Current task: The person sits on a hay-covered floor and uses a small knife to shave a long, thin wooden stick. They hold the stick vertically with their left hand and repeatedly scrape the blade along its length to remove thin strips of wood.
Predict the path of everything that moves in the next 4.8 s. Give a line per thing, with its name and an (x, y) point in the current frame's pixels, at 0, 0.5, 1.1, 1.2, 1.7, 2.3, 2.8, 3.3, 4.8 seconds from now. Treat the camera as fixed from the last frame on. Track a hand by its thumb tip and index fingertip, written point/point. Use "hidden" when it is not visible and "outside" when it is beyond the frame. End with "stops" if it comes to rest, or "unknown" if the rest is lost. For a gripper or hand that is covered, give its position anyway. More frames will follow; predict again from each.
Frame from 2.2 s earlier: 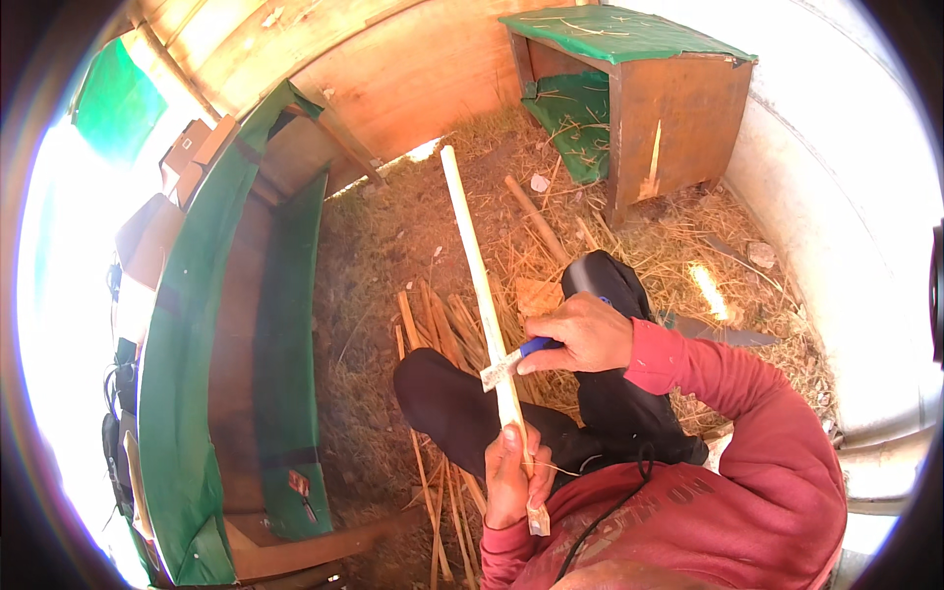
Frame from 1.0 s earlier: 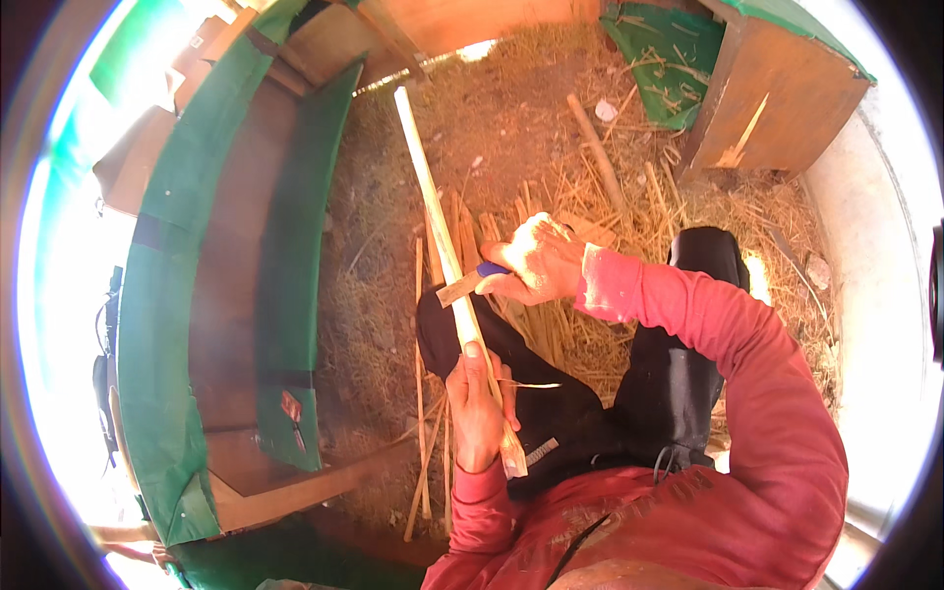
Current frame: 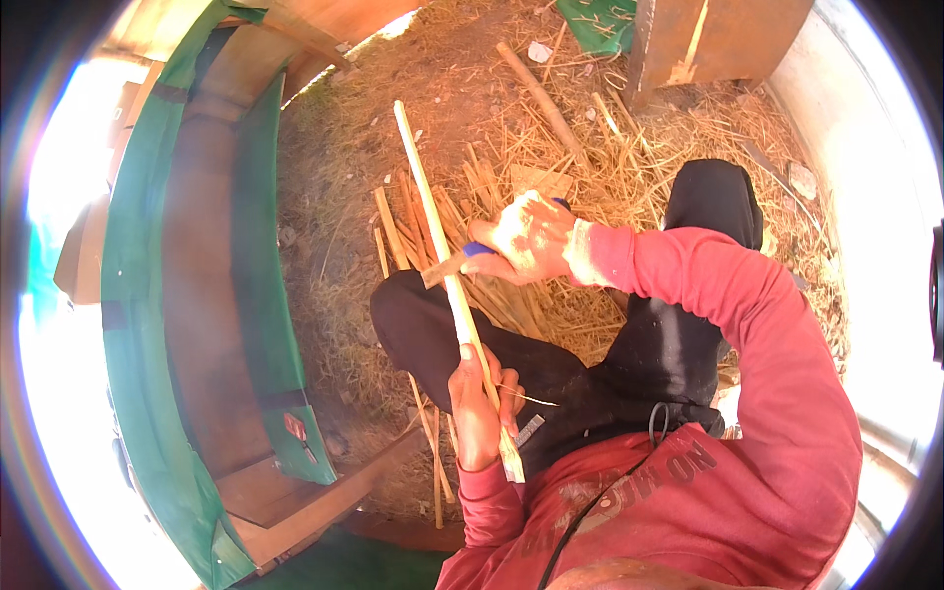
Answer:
long thin pale wooden stick: (454, 291) (470, 313) (469, 305) (469, 305) (465, 314) (441, 319) (468, 314) (517, 336) (455, 319)
small knife with blue handle: (472, 251) (470, 177) (473, 252) (476, 261) (466, 219) (463, 249) (460, 197) (540, 114) (459, 232)
left hand: (453, 344)/(493, 376) (469, 351)/(503, 381) (500, 366)/(496, 387) (508, 363)/(498, 383) (516, 373)/(495, 381) (492, 391)/(475, 411) (522, 393)/(513, 404) (555, 439)/(544, 451) (505, 396)/(488, 383)
right hand: (472, 269)/(498, 242) (454, 198)/(485, 181) (476, 264)/(489, 239) (478, 276)/(498, 250) (460, 231)/(488, 213) (461, 264)/(482, 246) (453, 211)/(477, 188) (510, 107)/(527, 115) (459, 251)/(478, 220)

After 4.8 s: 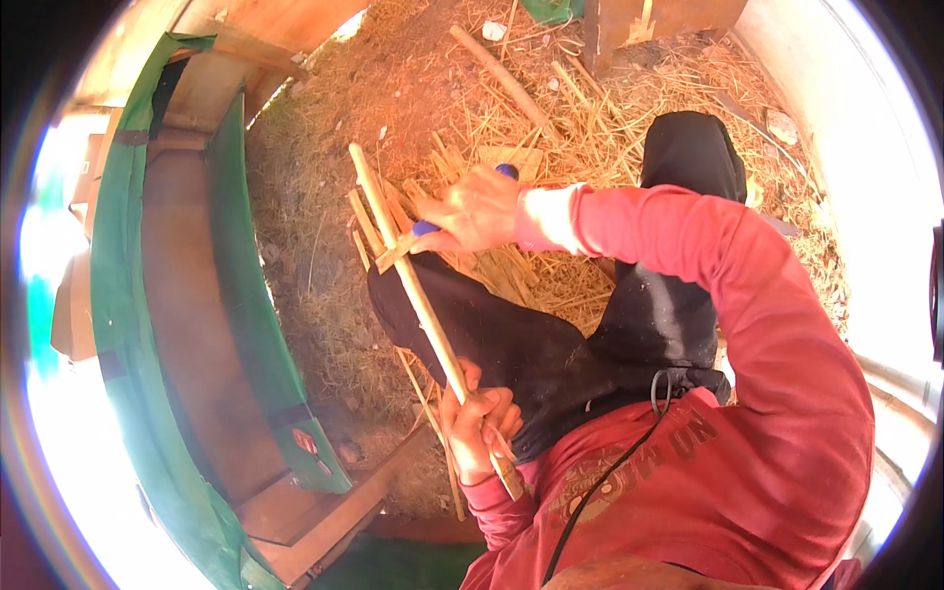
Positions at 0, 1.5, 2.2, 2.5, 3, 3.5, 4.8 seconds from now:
long thin pale wooden stick: (428, 319) (402, 314) (479, 281) (406, 278) (417, 300) (435, 324) (445, 325)
small knife with blue handle: (422, 229) (455, 67) (465, 44) (416, 234) (403, 202) (442, 140) (425, 231)
left hand: (489, 390)/(471, 379) (499, 385)/(484, 392) (530, 424)/(509, 413) (479, 383)/(458, 369) (492, 393)/(478, 378) (499, 396)/(488, 399) (513, 417)/(494, 414)
right hand: (424, 249)/(440, 213) (452, 64)/(472, 85) (450, 58)/(473, 65) (418, 237)/(446, 212) (408, 206)/(425, 179) (436, 147)/(466, 152) (423, 245)/(438, 223)

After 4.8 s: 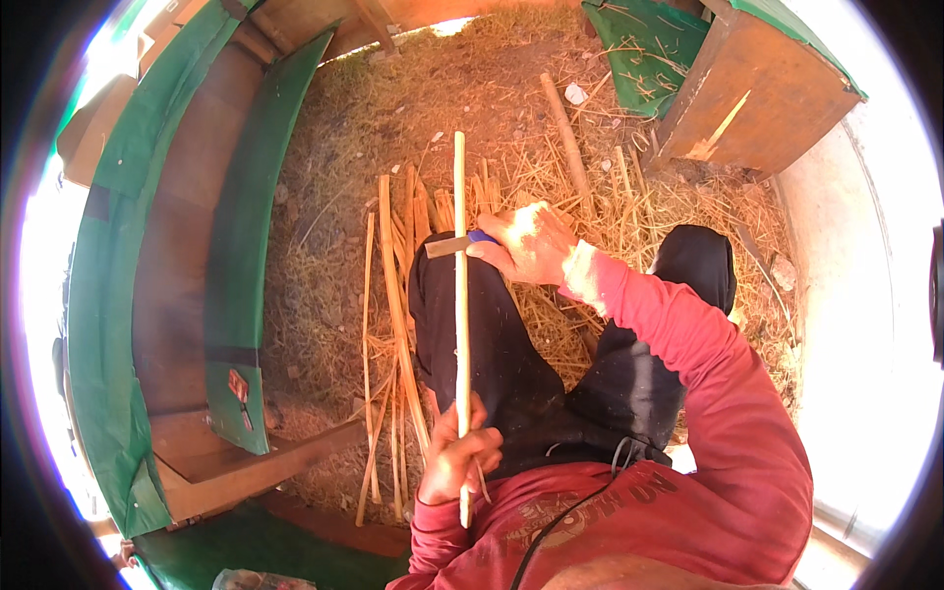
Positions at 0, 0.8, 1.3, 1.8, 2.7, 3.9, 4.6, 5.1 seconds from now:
long thin pale wooden stick: (462, 327) (404, 294) (446, 248) (407, 268) (446, 281) (469, 325) (479, 314) (487, 325)
small knife with blue handle: (478, 237) (556, 141) (597, 206) (623, 183) (557, 217) (561, 207) (507, 239) (585, 171)
left hand: (492, 433)/(475, 424) (456, 399)/(452, 384) (465, 375)/(484, 350) (430, 391)/(467, 372) (445, 348)/(477, 347) (464, 375)/(486, 369) (481, 366)/(476, 342) (478, 386)/(488, 369)
right hand: (473, 249)/(491, 237) (561, 132)/(563, 149) (600, 224)/(594, 218) (625, 200)/(607, 208) (562, 240)/(558, 232) (565, 219)/(574, 210) (522, 243)/(529, 236) (584, 185)/(590, 178)

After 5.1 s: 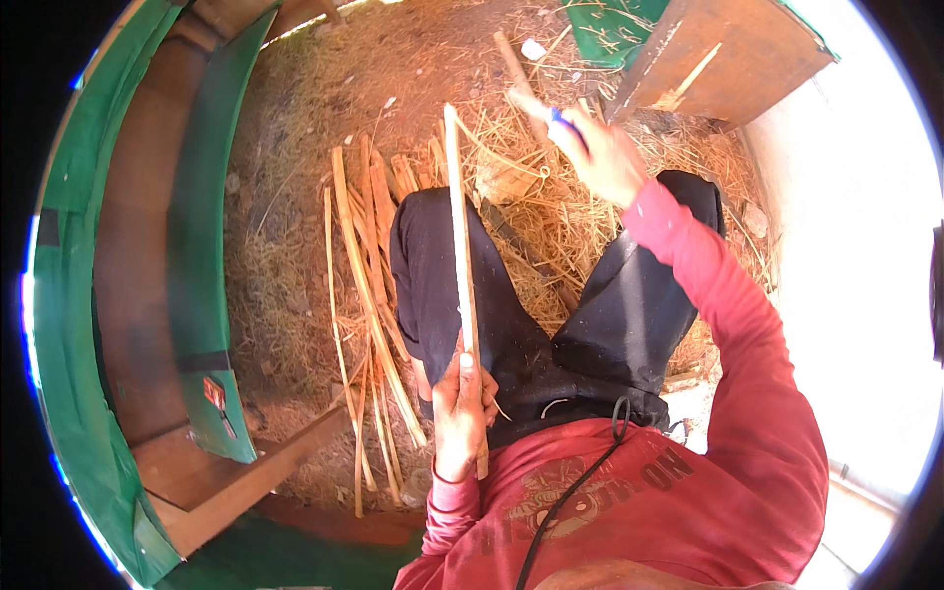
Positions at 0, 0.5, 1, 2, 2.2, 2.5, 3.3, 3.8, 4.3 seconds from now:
long thin pale wooden stick: (465, 289) (481, 302) (460, 304) (440, 306) (456, 295) (448, 306) (477, 307) (460, 311) (526, 327)
small knife with blue handle: (558, 119) (498, 217) (533, 156) (531, 100) (496, 255) (479, 234) (503, 252) (514, 196) (623, 62)
left hand: (464, 357)/(472, 337) (485, 381)/(500, 370) (473, 379)/(461, 348) (477, 386)/(452, 339) (488, 389)/(456, 328) (489, 414)/(455, 343) (492, 428)/(483, 349) (470, 442)/(473, 366) (499, 467)/(512, 396)
right hand: (557, 133)/(562, 126) (520, 207)/(532, 189) (539, 180)/(547, 174) (525, 120)/(543, 113) (504, 268)/(518, 241) (485, 243)/(506, 216) (508, 268)/(529, 235) (518, 214)/(535, 196) (593, 72)/(607, 83)

